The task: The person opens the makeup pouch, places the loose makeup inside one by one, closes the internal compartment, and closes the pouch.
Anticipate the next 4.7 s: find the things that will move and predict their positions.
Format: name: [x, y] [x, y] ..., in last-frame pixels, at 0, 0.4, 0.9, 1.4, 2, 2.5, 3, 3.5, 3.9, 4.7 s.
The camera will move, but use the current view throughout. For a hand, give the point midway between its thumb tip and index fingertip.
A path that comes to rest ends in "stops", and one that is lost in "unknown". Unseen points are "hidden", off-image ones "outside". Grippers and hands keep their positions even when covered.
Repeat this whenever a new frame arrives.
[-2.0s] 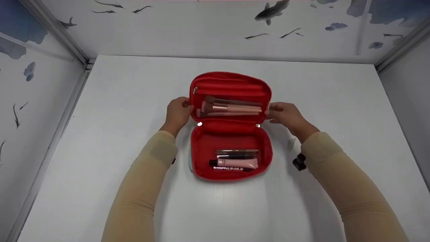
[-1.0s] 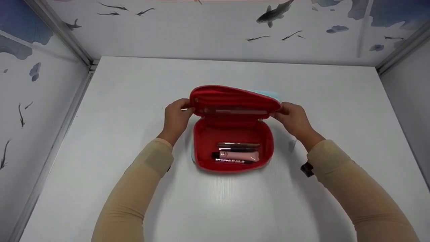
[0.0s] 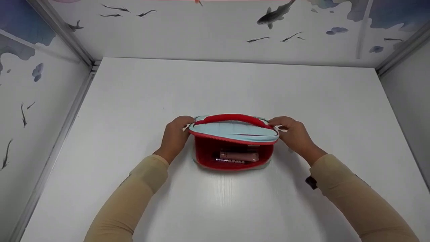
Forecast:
left hand: [198, 126] [198, 131] [200, 139] [199, 143] [197, 139] [203, 115] [224, 116] [234, 117] [239, 119] [241, 122]
right hand: [273, 129] [273, 135] [273, 140] [272, 142] [271, 142] [274, 132] [272, 122] [268, 121] [265, 125] [265, 126]

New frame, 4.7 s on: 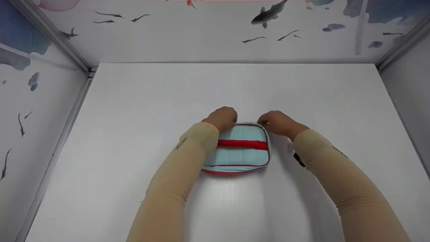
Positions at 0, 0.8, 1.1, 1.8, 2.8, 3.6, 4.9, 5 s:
light blue makeup pouch with red handle and lining: [230, 148] [230, 149] [228, 148] [225, 157] [224, 160] [218, 153] [238, 158] [238, 158]
left hand: [238, 124] [235, 125] [229, 122] [221, 133] [217, 138] [206, 132] [203, 131] [206, 124]
right hand: [263, 128] [266, 128] [269, 132] [267, 137] [265, 137] [255, 152] [253, 127] [253, 127]

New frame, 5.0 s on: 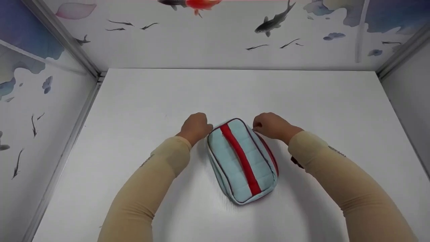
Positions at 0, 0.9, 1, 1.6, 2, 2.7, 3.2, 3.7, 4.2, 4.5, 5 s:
light blue makeup pouch with red handle and lining: [242, 161] [244, 162] [244, 162] [243, 163] [242, 162] [236, 152] [234, 142] [235, 139] [234, 137] [233, 138] [232, 142]
left hand: [211, 127] [241, 122] [241, 122] [237, 123] [235, 122] [220, 118] [210, 114] [208, 115] [204, 115] [202, 117] [201, 127]
right hand: [256, 130] [256, 130] [257, 130] [256, 133] [258, 135] [265, 138] [274, 132] [276, 134] [277, 140] [277, 139] [274, 137]

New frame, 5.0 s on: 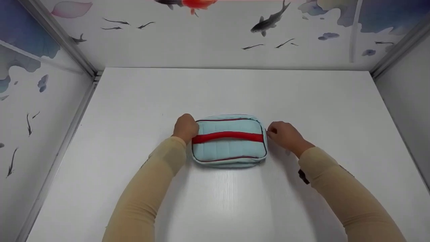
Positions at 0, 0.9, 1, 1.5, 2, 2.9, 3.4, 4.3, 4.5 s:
light blue makeup pouch with red handle and lining: [228, 141] [228, 141] [228, 141] [228, 142] [228, 141] [221, 139] [217, 138] [224, 149] [224, 152]
left hand: [198, 125] [248, 116] [249, 115] [253, 122] [252, 121] [237, 113] [231, 113] [218, 115] [215, 119]
right hand: [270, 135] [270, 135] [270, 136] [270, 136] [271, 136] [270, 140] [264, 145] [263, 134] [261, 132]

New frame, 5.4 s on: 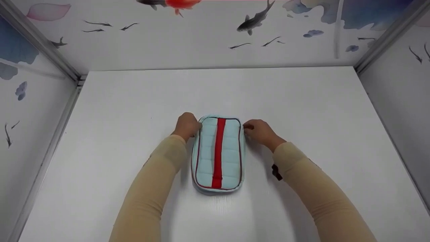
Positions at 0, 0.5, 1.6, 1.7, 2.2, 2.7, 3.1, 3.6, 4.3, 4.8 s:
light blue makeup pouch with red handle and lining: [218, 154] [218, 154] [219, 155] [219, 155] [221, 152] [224, 150] stops
left hand: [202, 126] [206, 115] [220, 116] [219, 116] [208, 118] [198, 125] [196, 132] [198, 126] [200, 126] [200, 130]
right hand: [247, 129] [249, 130] [246, 175] [246, 174] [252, 160] [253, 146] [253, 139] [259, 139] [267, 160] [263, 162]

